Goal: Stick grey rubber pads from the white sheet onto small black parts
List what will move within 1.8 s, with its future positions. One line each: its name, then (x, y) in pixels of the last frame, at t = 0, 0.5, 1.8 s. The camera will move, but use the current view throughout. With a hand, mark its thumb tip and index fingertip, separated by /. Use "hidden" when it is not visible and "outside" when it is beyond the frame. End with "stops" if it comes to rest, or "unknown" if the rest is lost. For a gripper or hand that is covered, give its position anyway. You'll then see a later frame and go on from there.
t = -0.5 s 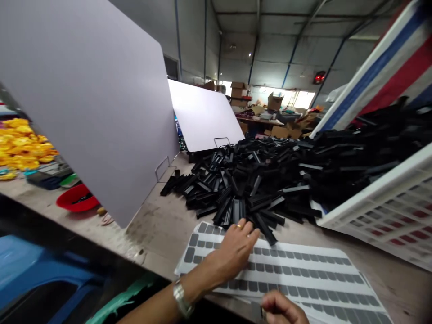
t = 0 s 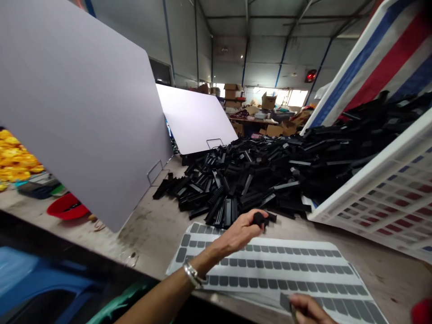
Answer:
small black plastic part: (261, 220) (203, 316) (209, 320)
left hand: (258, 235)/(267, 222) outside/(218, 319) (210, 308)/outside

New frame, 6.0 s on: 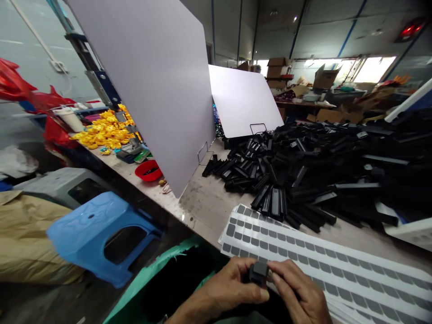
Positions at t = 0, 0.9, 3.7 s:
white sheet of grey rubber pads: (324, 265) (324, 265) (316, 255)
left hand: (269, 301)/(266, 287) (270, 295)/(264, 285) (266, 208)/(260, 202)
right hand: (275, 277)/(266, 267) (274, 279)/(261, 268) (377, 304)/(360, 294)

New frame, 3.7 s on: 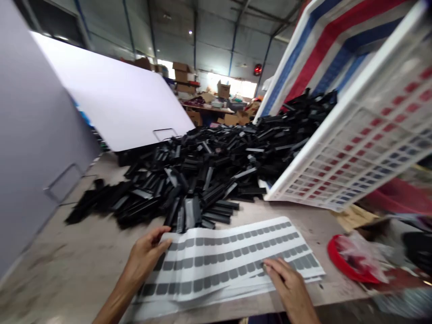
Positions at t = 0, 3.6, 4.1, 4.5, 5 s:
white sheet of grey rubber pads: (229, 258) hidden (245, 278) stops

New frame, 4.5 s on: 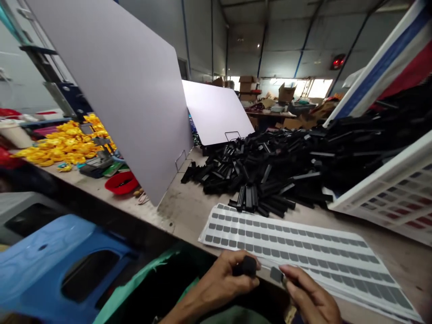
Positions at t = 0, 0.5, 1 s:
small black plastic part: (247, 266) (260, 270) (258, 266)
left hand: (259, 285)/(261, 274) (269, 287)/(273, 278) (268, 282)/(269, 276)

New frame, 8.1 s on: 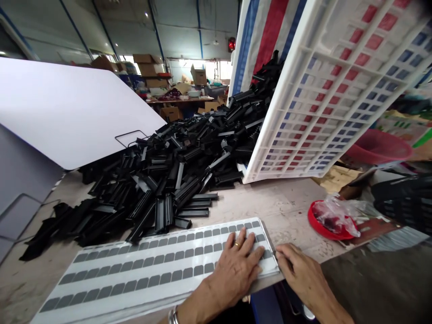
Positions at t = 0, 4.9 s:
white sheet of grey rubber pads: (162, 269) (154, 295)
left hand: (259, 266)/(265, 248) outside
right hand: (281, 253)/(274, 253) outside

